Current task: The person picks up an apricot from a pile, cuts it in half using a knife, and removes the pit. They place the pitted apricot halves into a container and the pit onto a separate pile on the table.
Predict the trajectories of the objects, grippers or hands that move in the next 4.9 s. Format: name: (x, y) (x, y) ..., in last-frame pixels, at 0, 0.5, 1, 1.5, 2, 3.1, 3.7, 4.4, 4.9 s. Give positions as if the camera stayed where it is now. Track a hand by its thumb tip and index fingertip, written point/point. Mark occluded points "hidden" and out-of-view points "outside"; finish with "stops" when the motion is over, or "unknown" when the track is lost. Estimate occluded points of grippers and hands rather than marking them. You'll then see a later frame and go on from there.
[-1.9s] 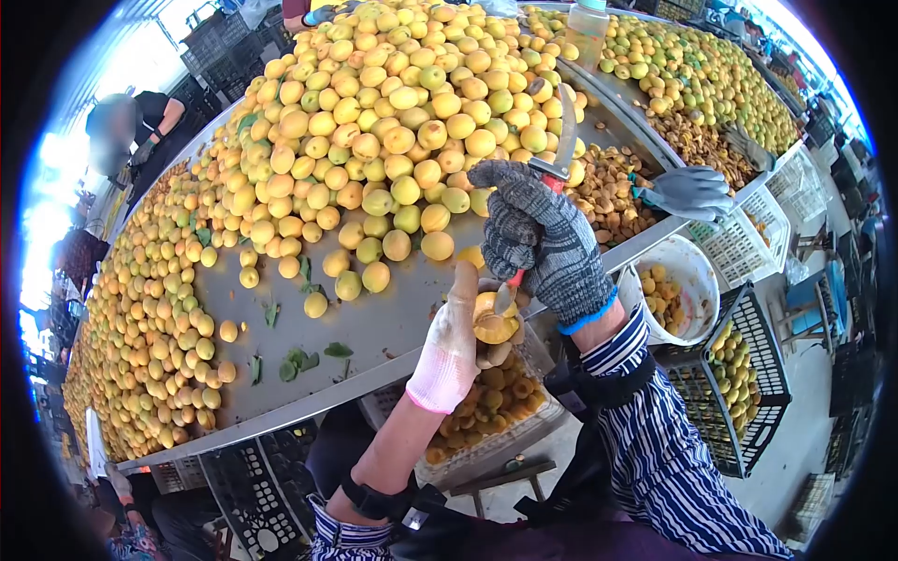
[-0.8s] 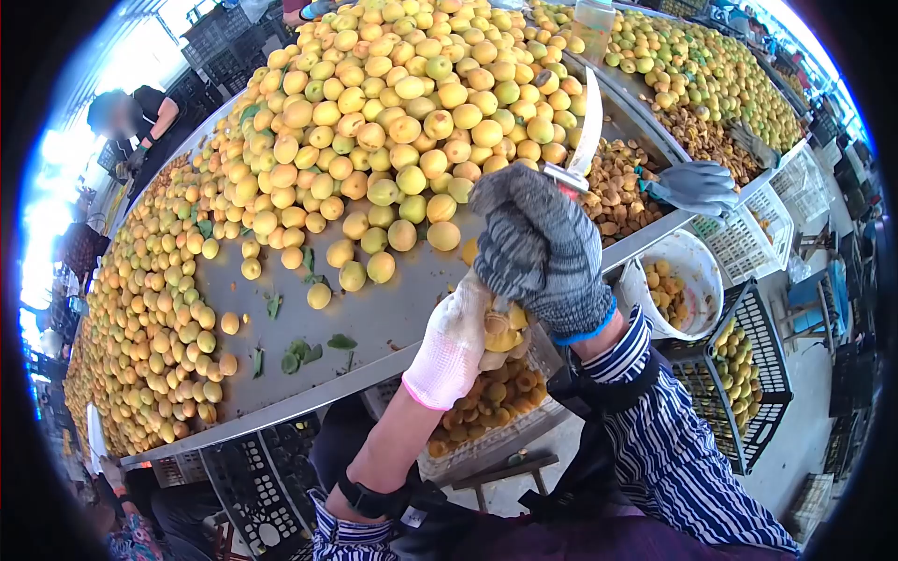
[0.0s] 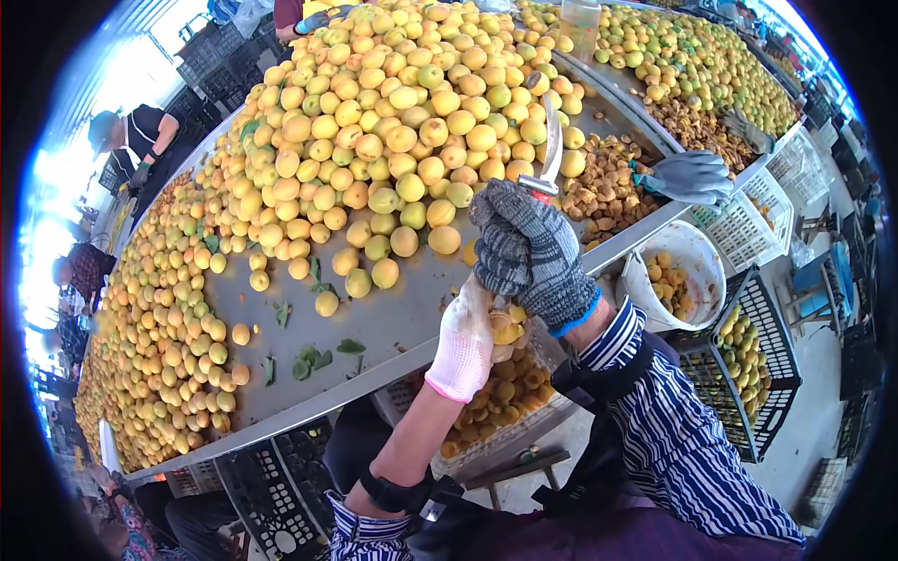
curved knife with red handle: (536, 198) (557, 186) (498, 260) (493, 265) (624, 193) (576, 201) (506, 230) (422, 272) (404, 305)
yellow-orange apricot: (505, 324) (507, 308) (459, 238) (438, 267) (490, 248) hidden hidden hidden hidden
yellow-orange apricot: hidden hidden hidden hidden hidden (455, 237) (475, 255) (322, 276) (319, 275)
left hand: (528, 323)/(495, 271) (502, 291)/(491, 267) (448, 257)/(457, 244) (414, 246)/(435, 240) (496, 257)/(492, 228) (455, 255)/(454, 226) (475, 279)/(462, 229) (294, 276)/(317, 249) (294, 271)/(320, 252)
right hand: (501, 190)/(483, 208) (527, 169)/(515, 191) (460, 268)/(476, 296) (463, 283)/(462, 290) (631, 149)/(596, 152) (576, 162)/(553, 174) (484, 238)/(482, 251) (415, 273)/(414, 281) (399, 322)/(403, 313)

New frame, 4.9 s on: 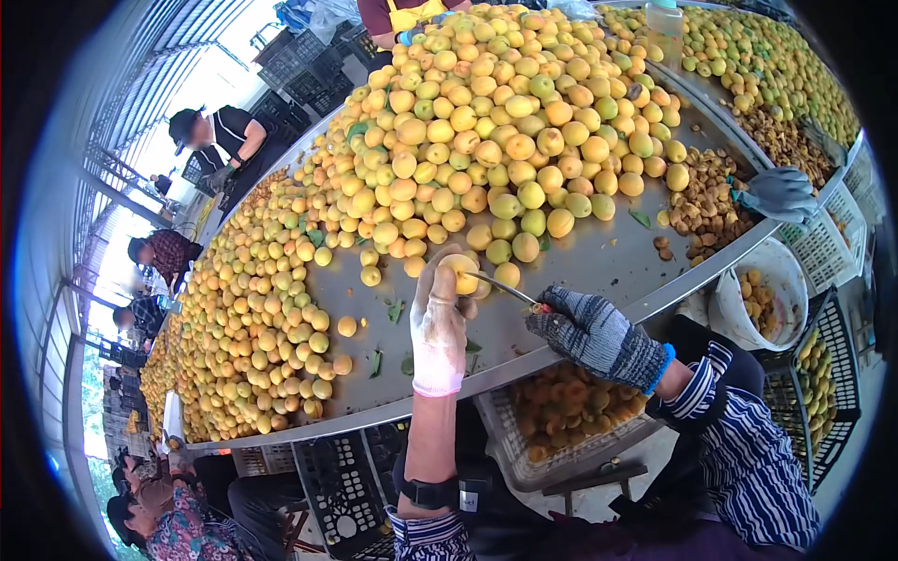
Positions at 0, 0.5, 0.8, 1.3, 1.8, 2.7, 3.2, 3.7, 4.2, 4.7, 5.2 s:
curved knife with red handle: (542, 309) (549, 310) (538, 317) (556, 302) (563, 308) (578, 290) (584, 287) (600, 277) (598, 284) (634, 222) (737, 180)
yellow-orange apricot: (459, 275) (471, 276) (483, 277) (509, 268) (521, 270) (554, 270) (558, 260) (556, 257) (549, 262) (561, 273) (639, 296)
left hand: (439, 270)/(457, 253) (463, 268)/(469, 256) (457, 264)/(487, 263) (502, 259)/(503, 260) (496, 250)/(526, 274) (550, 260)/(546, 276) (561, 264)/(540, 248) (533, 254)/(548, 254) (531, 267)/(529, 242) (564, 281)/(563, 247) (642, 292)/(645, 269)
right hand: (538, 324)/(538, 316) (540, 325)/(543, 318) (533, 330)/(539, 321) (551, 315)/(561, 309) (559, 319)/(572, 312) (573, 303)/(576, 269) (571, 295)/(574, 240) (607, 258)/(608, 290) (606, 265)/(620, 310) (612, 230)/(598, 221) (709, 154)/(676, 145)

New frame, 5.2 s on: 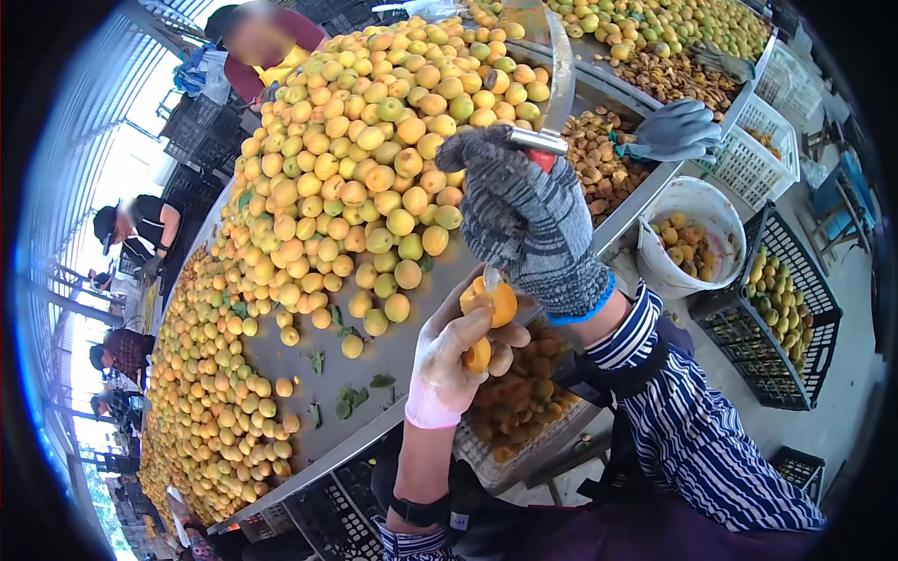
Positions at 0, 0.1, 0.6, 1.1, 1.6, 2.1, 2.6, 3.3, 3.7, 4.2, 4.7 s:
curved knife with red handle: (539, 160) (534, 166) (522, 166) (479, 241) (478, 257) (564, 153) (537, 187) (576, 164) (561, 186) (540, 185) (536, 192)
yellow-orange apricot: (485, 311) (487, 309) (480, 310) (424, 279) (441, 313) (483, 317) (497, 329) (470, 304) (495, 303) (491, 311) (503, 310)
left hand: (478, 311)/(494, 278) (479, 308)/(497, 284) (451, 305)/(470, 293) (415, 294)/(415, 259) (431, 299)/(449, 287) (457, 297)/(496, 288) (479, 301)/(512, 314) (460, 299)/(476, 282) (483, 294)/(497, 278) (485, 305)/(493, 277) (501, 311)/(501, 276)
right hand: (483, 150)/(449, 153) (469, 162)/(443, 161) (462, 164)/(448, 164) (441, 261)/(456, 279) (448, 280)/(450, 264) (521, 135)/(481, 146) (481, 178)/(459, 188) (521, 147)/(500, 154) (510, 158)/(487, 163) (487, 178)/(470, 168) (515, 155)/(516, 179)

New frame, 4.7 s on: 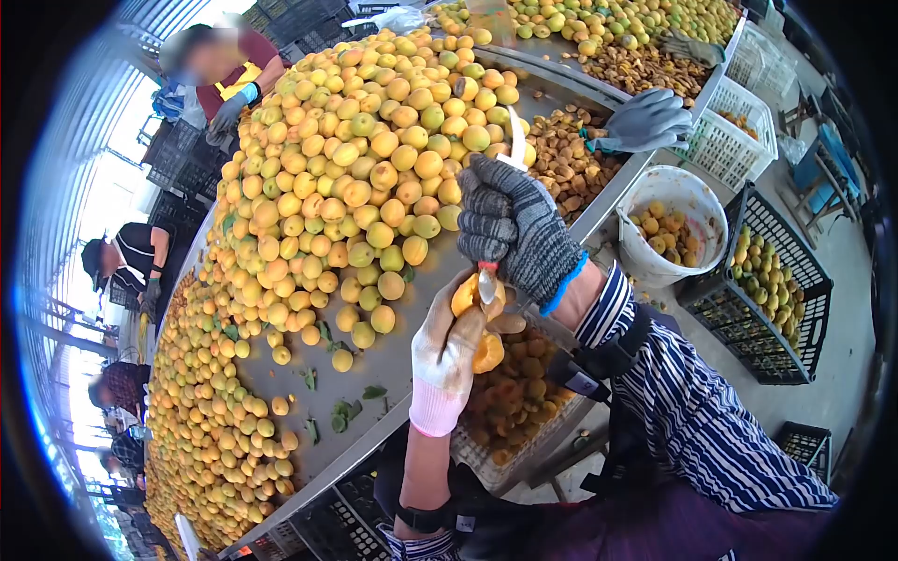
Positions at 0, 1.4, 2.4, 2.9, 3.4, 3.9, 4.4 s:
curved knife with red handle: (502, 194) (586, 155) (496, 192) (479, 213) (444, 278) (443, 268) (434, 279)
yellow-orange apricot: hidden hidden hidden (323, 304) (387, 302) (400, 299) (366, 308)
left hand: (478, 313)/(475, 278) (522, 418)/(524, 393) (301, 295)/(295, 292) (330, 301)/(314, 308) (357, 307)/(384, 288) (375, 304)/(388, 289) (334, 311)/(372, 281)
right hand: (479, 160)/(481, 183) (593, 111)/(574, 114) (482, 185)/(467, 191) (455, 219)/(449, 224) (417, 302)/(416, 296) (409, 291)/(421, 289) (419, 292)/(418, 290)

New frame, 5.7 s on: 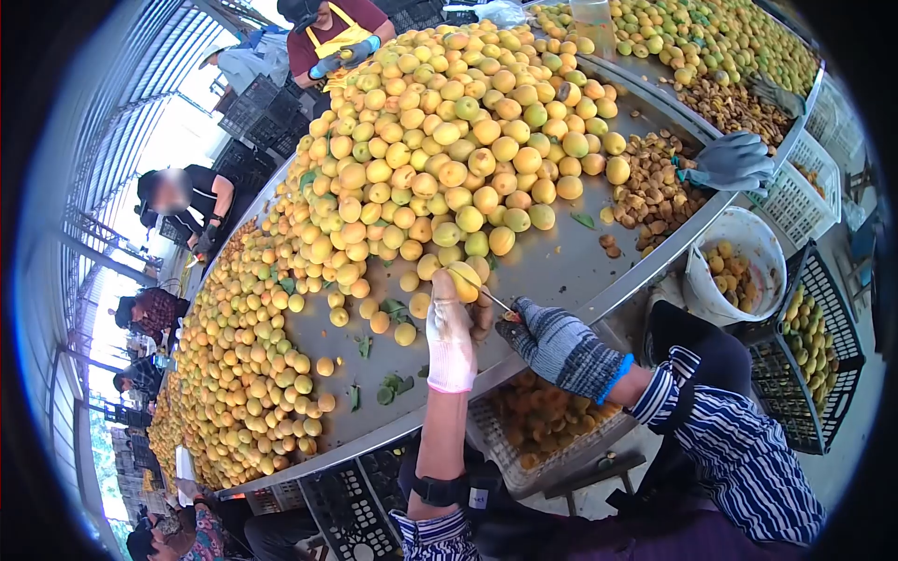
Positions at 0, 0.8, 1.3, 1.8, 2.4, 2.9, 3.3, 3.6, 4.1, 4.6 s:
curved knife with red handle: (512, 316) (511, 318) (509, 319) (509, 314) (510, 312) (500, 307) (519, 301) (521, 301) (516, 301) (528, 295)
yellow-orange apricot: (462, 282) (471, 292) (475, 295) (482, 287) (467, 276) (473, 277) (488, 277) (491, 279) (491, 279) (485, 268)
left hand: (435, 274)/(477, 287) (436, 270)/(480, 289) (452, 276)/(485, 303) (478, 284)/(478, 281) (461, 267)/(471, 280) (449, 268)/(478, 289) (472, 271)/(494, 285) (471, 269)/(497, 287) (468, 269)/(499, 289) (471, 273)/(481, 260)
right hand: (509, 331)/(519, 322) (508, 328)/(520, 319) (508, 330)/(519, 322) (515, 326)/(523, 316) (507, 321)/(518, 311) (510, 323)/(516, 310) (516, 313)/(531, 303) (517, 313)/(531, 303) (518, 313)/(529, 306) (525, 311)/(533, 296)

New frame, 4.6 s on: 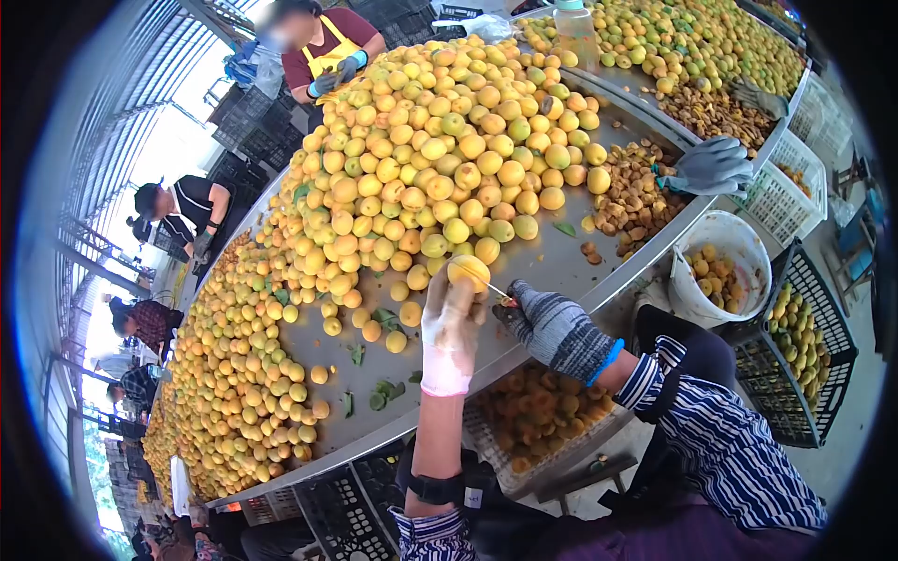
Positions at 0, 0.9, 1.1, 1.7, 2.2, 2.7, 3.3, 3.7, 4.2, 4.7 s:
curved knife with red handle: (511, 300) (511, 315) (512, 309) (510, 314) (508, 311) (506, 300) (499, 304) (500, 297) (488, 300) (497, 299)
yellow-orange apricot: (469, 275) (451, 294) (455, 283) (454, 286) (473, 288) (467, 281) (472, 288) (474, 278) (462, 278) (472, 281)
left hand: (456, 279)/(466, 268) (459, 306)/(449, 276) (452, 296)/(456, 269) (454, 292)/(451, 275) (454, 281)/(483, 294) (485, 283)/(467, 277) (469, 289)/(465, 288) (454, 282)/(452, 269) (442, 281)/(446, 269) (466, 293)/(461, 272)
right hand: (508, 315)/(516, 301) (503, 329)/(512, 317) (505, 325)/(512, 309) (505, 327)/(513, 314) (509, 327)/(514, 311) (502, 313)/(499, 261) (490, 318)/(483, 286) (490, 308)/(492, 270) (479, 311)/(491, 268) (497, 311)/(492, 269)

